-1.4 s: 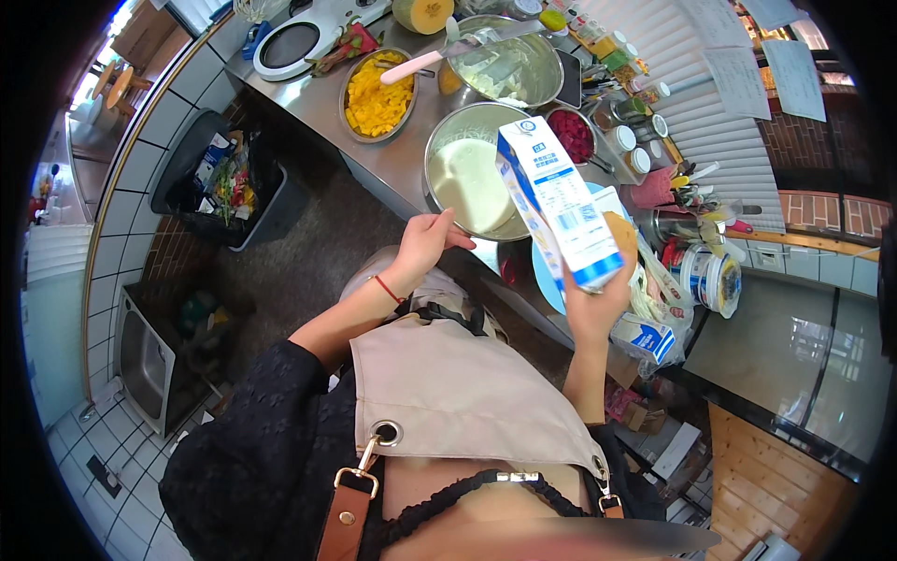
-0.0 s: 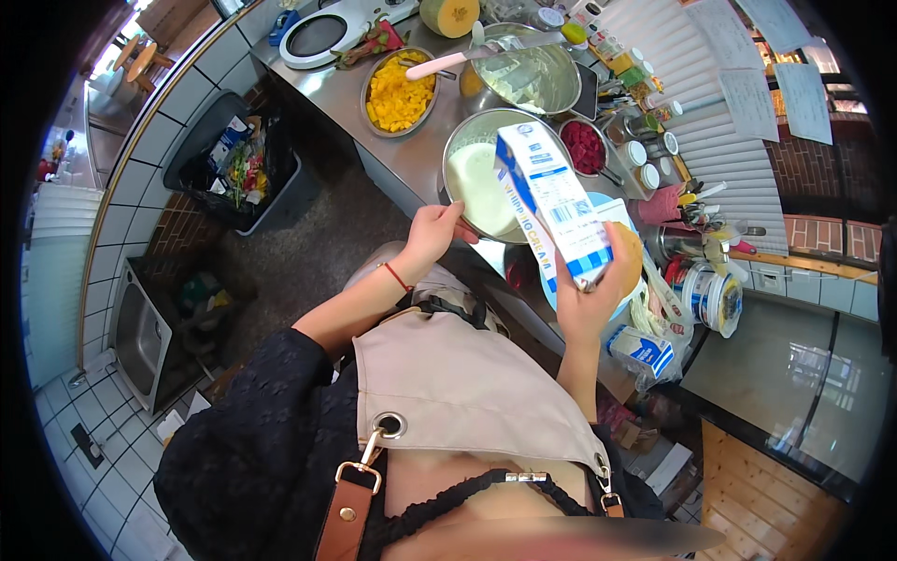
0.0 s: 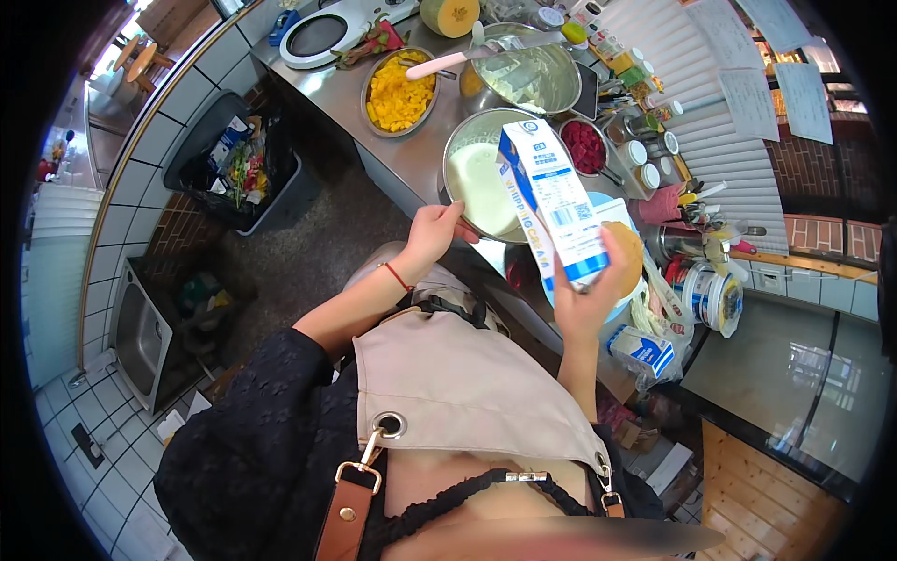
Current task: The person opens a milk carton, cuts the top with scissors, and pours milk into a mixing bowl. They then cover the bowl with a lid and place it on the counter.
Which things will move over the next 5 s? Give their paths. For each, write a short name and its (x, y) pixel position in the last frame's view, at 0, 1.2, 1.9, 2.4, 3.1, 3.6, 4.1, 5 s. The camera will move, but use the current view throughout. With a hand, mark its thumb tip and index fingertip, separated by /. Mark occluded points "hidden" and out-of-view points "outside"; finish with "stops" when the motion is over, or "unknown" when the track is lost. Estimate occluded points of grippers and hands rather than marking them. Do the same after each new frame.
slit blue and white cream carton: (551, 205) (538, 190) (540, 226) (543, 232) (575, 214) (580, 200) stops
left hand: (462, 202)/(471, 227) (462, 197)/(469, 222) (459, 199)/(466, 223) (454, 197)/(460, 221) (523, 187)/(562, 193) (530, 180)/(560, 182) (534, 177)/(565, 182) (526, 171)/(567, 177)
right hand: (555, 256)/(594, 222) (549, 222)/(574, 195) (567, 243)/(596, 216) (562, 263)/(595, 238) (585, 255)/(644, 225) (595, 226)/(629, 201) (596, 226)/(628, 200) (593, 235)/(626, 219)

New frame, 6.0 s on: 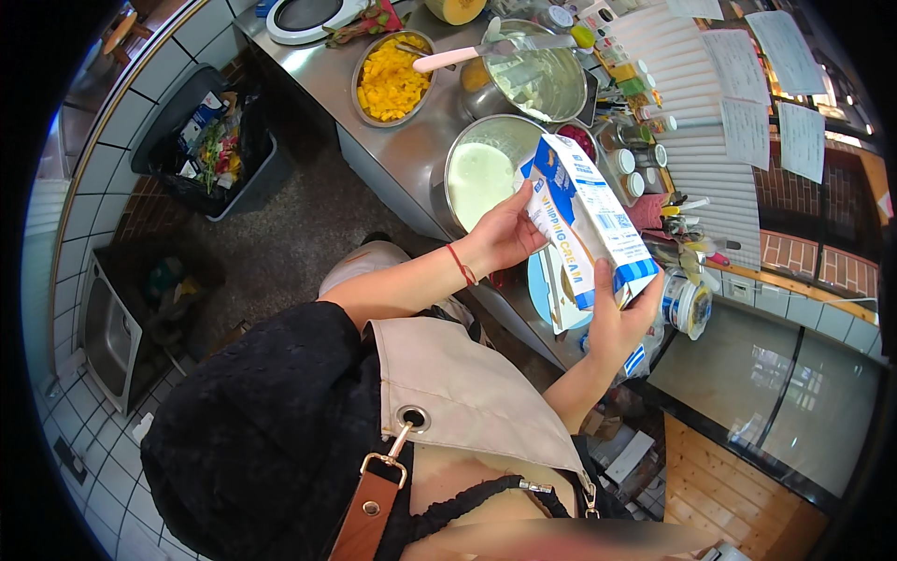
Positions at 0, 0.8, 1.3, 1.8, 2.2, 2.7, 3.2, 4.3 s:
slit blue and white cream carton: (589, 219) (590, 212) (584, 213) (584, 218) (591, 224) (588, 222) (588, 230) (566, 218)
left hand: (525, 181)/(553, 188) (565, 228)/(581, 218) (564, 233)/(576, 222) (557, 227)/(571, 228) (548, 214)/(570, 222) (536, 204)/(565, 214) (533, 198)/(558, 204) (557, 228)/(573, 222)
right hand: (599, 260)/(629, 254) (608, 243)/(639, 229) (605, 242)/(626, 231) (607, 251)/(628, 241) (613, 260)/(637, 249) (608, 264)/(634, 253) (609, 270)/(635, 257) (574, 251)/(599, 238)

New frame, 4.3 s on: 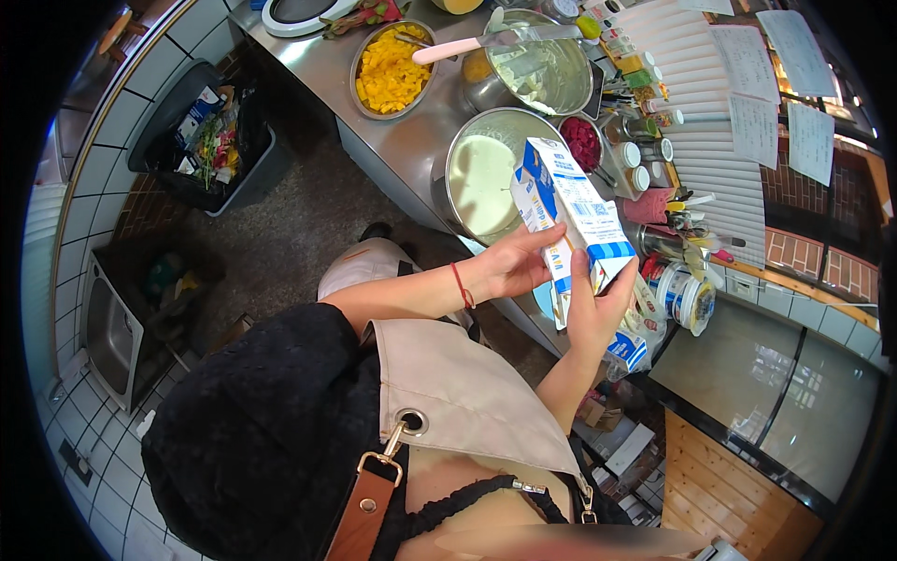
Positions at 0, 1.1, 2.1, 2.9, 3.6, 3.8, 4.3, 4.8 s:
slit blue and white cream carton: (570, 216) (582, 222) (565, 236) (544, 243) (544, 253) (555, 249) (304, 194) (185, 131)
left hand: (561, 226)/(578, 219) (549, 210)/(575, 220) (516, 279)/(526, 265) (514, 277)/(522, 267) (510, 269)/(522, 264) (527, 269)/(527, 267) (312, 232)/(298, 210) (186, 153)/(188, 148)
right hand: (579, 251)/(604, 238) (596, 255)/(625, 237) (575, 283)/(602, 274) (558, 281)/(583, 266) (546, 299)/(570, 290) (554, 298)/(548, 281) (415, 273)/(413, 253) (397, 315)/(405, 309)

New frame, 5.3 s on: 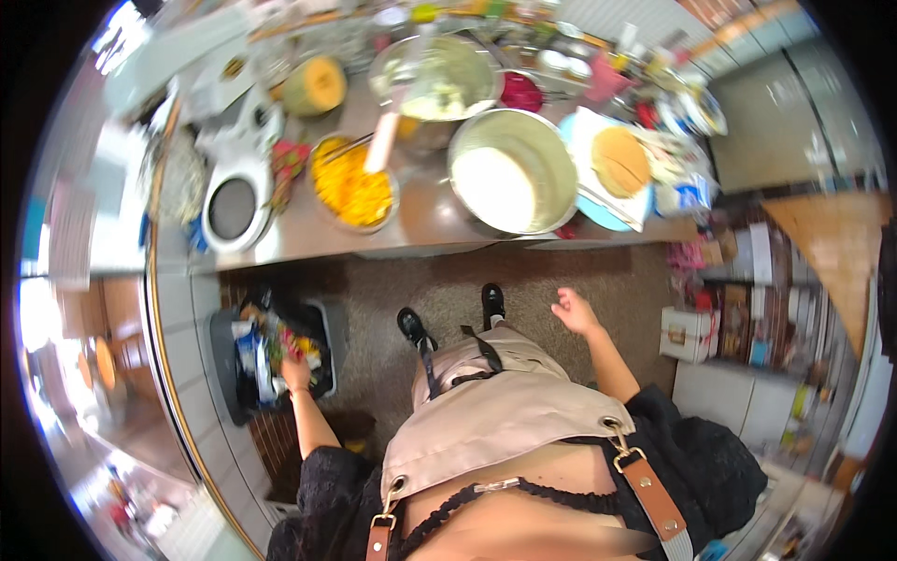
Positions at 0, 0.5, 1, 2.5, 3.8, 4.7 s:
blue and white cream carton: (683, 196) (681, 188) (695, 233) (386, 232) (421, 227) (426, 230)
red-handled scissors: (565, 230) (565, 230) (565, 230) (447, 273) (472, 255) (447, 237)
left hand: (301, 359)/(297, 360) (460, 324)/(451, 318) (542, 295)/(530, 275) (383, 258)/(365, 232) (421, 231)/(401, 209) (415, 238)/(408, 206)
right hand: (550, 303)/(558, 288) (669, 191)/(693, 203) (673, 238)/(687, 225) (453, 296)/(466, 280) (468, 280)/(486, 273) (427, 242)/(431, 225)

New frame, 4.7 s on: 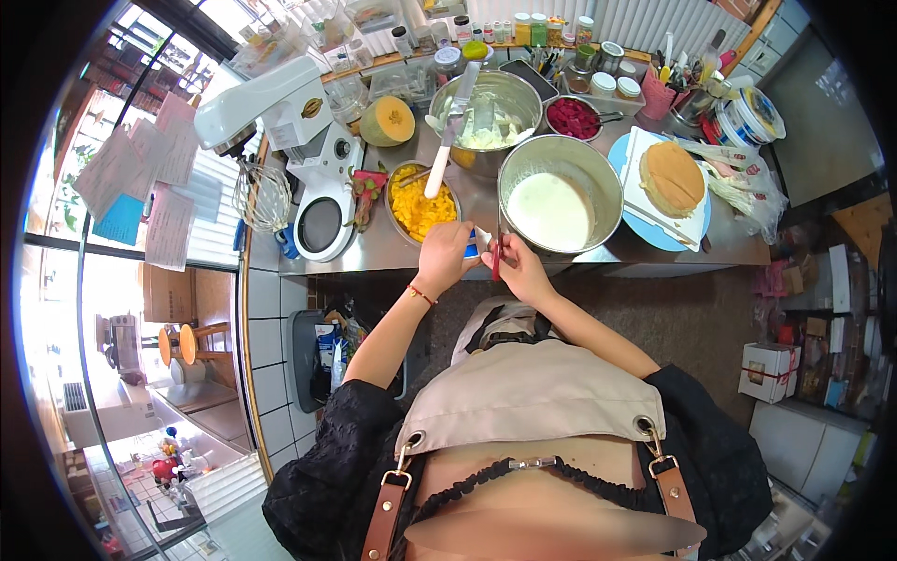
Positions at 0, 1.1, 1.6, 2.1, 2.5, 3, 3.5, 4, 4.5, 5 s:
blue and white cream carton: (471, 245) (480, 248) (482, 249) (478, 252) (457, 232) (468, 227) (466, 233) stops
red-handled scissors: (496, 254) (497, 255) (495, 250) (496, 250) (523, 256) (522, 270) (504, 263) (494, 273) (489, 273) (488, 277)
left hand: (478, 255)/(471, 226) (479, 256)/(474, 236) (477, 257)/(474, 237) (475, 261)/(469, 242) (475, 266)/(492, 258) (488, 254)/(450, 232) (476, 256)/(450, 233) (467, 254)/(447, 233) stops
right hand: (484, 258)/(491, 244) (484, 267)/(487, 251) (483, 261)/(486, 248) (484, 264)/(487, 251) (516, 275)/(518, 270) (547, 288)/(561, 276) (532, 276)/(546, 261) (511, 291)/(525, 283) (514, 287)/(531, 275) (511, 293)/(525, 284)

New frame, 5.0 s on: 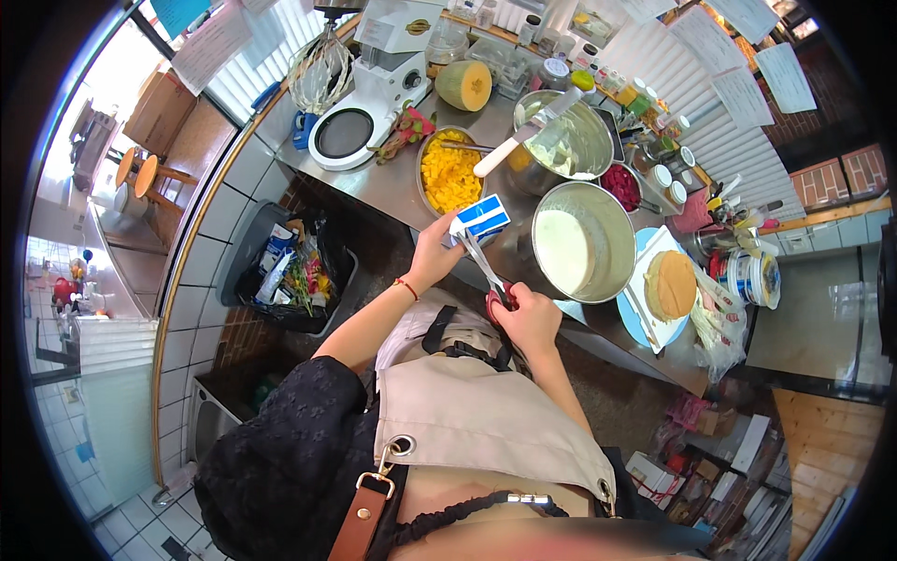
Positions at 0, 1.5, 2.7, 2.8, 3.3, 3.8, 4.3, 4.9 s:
blue and white cream carton: (479, 220) (485, 224) (490, 237) (488, 236) (495, 229) (503, 223) (500, 247) (504, 245)
red-handled scissors: (489, 275) (497, 270) (516, 276) (515, 273) (517, 275) (517, 267) (503, 267) (504, 259)
left hand: (468, 243)/(463, 214) (478, 243)/(460, 254) (491, 259)/(508, 213) (490, 260)/(505, 213) (496, 253)/(504, 191) (500, 246)/(515, 188) (514, 245)/(518, 240) (517, 238)/(519, 234)
right hand: (495, 300)/(512, 299) (496, 291)/(501, 292) (511, 305)/(536, 298) (511, 301)/(536, 294) (517, 299)/(535, 295) (512, 293)/(532, 294) (500, 278)/(525, 285) (498, 271)/(518, 279)

